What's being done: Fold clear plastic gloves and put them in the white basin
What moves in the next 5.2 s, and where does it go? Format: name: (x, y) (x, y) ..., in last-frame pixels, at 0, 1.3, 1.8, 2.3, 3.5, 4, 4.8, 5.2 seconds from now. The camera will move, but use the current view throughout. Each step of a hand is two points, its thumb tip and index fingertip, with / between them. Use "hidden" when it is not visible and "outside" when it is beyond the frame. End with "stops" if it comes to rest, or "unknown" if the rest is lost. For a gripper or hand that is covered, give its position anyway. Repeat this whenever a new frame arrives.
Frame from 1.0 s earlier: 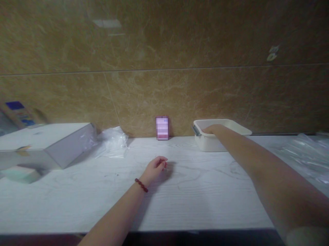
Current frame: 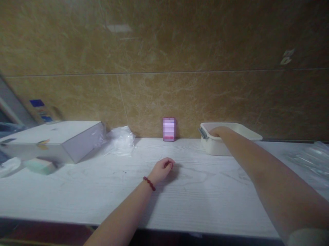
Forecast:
clear plastic glove: hidden hidden hidden hidden (109, 146) (112, 150) (118, 161) (145, 175)
left hand: (172, 164)/(174, 165) (131, 143)/(133, 144) (124, 144)/(123, 143) unknown
right hand: (209, 137)/(211, 136) (183, 168)/(181, 169) (183, 169)/(181, 171) (183, 168)/(181, 170) (184, 167)/(183, 166) (185, 166)/(184, 165) (128, 157)/(138, 145) (143, 152)/(147, 154)

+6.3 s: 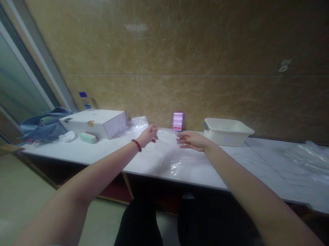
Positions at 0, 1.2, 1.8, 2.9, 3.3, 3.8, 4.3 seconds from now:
clear plastic glove: (170, 149) (170, 144) (179, 141) (179, 119) (179, 136) (177, 152) (176, 151)
left hand: (158, 130)/(158, 130) (170, 126)/(169, 126) (170, 135)/(166, 128) (172, 113)/(172, 112) (170, 134)/(171, 133) (165, 157)/(167, 156) (189, 171)/(187, 161)
right hand: (182, 142)/(178, 136) (175, 136)/(182, 126) (184, 121)/(184, 124) (184, 110)/(186, 111) (190, 134)/(187, 134) (185, 165)/(184, 165) (179, 151)/(174, 149)

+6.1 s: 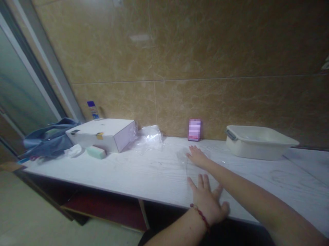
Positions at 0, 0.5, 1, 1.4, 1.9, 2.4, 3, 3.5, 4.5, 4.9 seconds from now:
clear plastic glove: (198, 166) (198, 165) (200, 167) (202, 165) (205, 165) (210, 166) (206, 167) (207, 167) (207, 169) (208, 169)
left hand: (230, 203)/(222, 184) (230, 202)/(221, 181) (232, 204)/(223, 185) (233, 205)/(224, 186) (223, 188)/(216, 175) (209, 163)/(209, 163) (215, 175)/(218, 174) (208, 156)/(209, 157) (206, 165)/(205, 161) (202, 163)/(201, 158)
right hand: (187, 154)/(190, 147) (178, 153)/(182, 148) (192, 149)/(192, 144) (219, 161)/(219, 153) (226, 162)/(225, 163) (227, 162)/(226, 164) (221, 163)/(221, 155) (214, 164)/(212, 156) (220, 172)/(215, 167) (220, 175)/(214, 166)

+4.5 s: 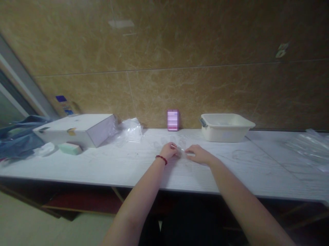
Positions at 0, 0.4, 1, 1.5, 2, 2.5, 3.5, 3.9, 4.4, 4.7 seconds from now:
clear plastic glove: (178, 154) (180, 155) (178, 154) (178, 154) (171, 152) stops
left hand: (178, 151)/(178, 148) (175, 150)/(175, 146) (177, 149)/(179, 147) (169, 152)/(170, 151) (151, 144)/(149, 145) (157, 140)/(158, 141) (163, 150)/(164, 146) (163, 150)/(164, 146) (163, 153)/(163, 147) (159, 148)/(160, 141)
right hand: (188, 156)/(185, 153) (188, 159)/(184, 152) (189, 161)/(184, 151) (189, 164)/(184, 149) (184, 144)/(183, 142) (161, 142)/(156, 137) (173, 146)/(170, 147) (174, 144)/(170, 145) (175, 148)/(174, 144) (184, 166)/(180, 162)

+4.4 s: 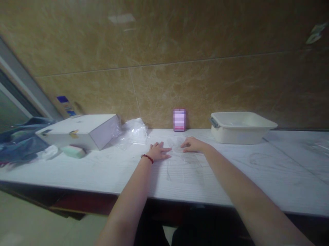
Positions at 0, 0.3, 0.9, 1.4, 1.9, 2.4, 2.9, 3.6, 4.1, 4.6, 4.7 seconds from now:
clear plastic glove: (180, 156) (180, 158) (183, 161) (183, 157) (184, 171) (181, 179) (178, 160) (179, 162) (176, 160) stops
left hand: (170, 157)/(170, 149) (167, 151)/(166, 143) (172, 183)/(174, 165) (170, 166)/(173, 164) (170, 181)/(175, 178) (166, 187)/(168, 187) (164, 155)/(164, 158) (164, 156)/(160, 155) (163, 164)/(160, 158) (161, 154)/(158, 149) (162, 154)/(159, 149)
right hand: (184, 151)/(182, 146) (197, 174)/(191, 168) (199, 175)/(196, 174) (200, 172)/(196, 171) (203, 194)/(194, 178) (198, 191)/(186, 187) (190, 156)/(191, 157) (189, 158)/(190, 158) (187, 156)/(191, 160) (188, 154)/(189, 155) (188, 154)/(189, 155)

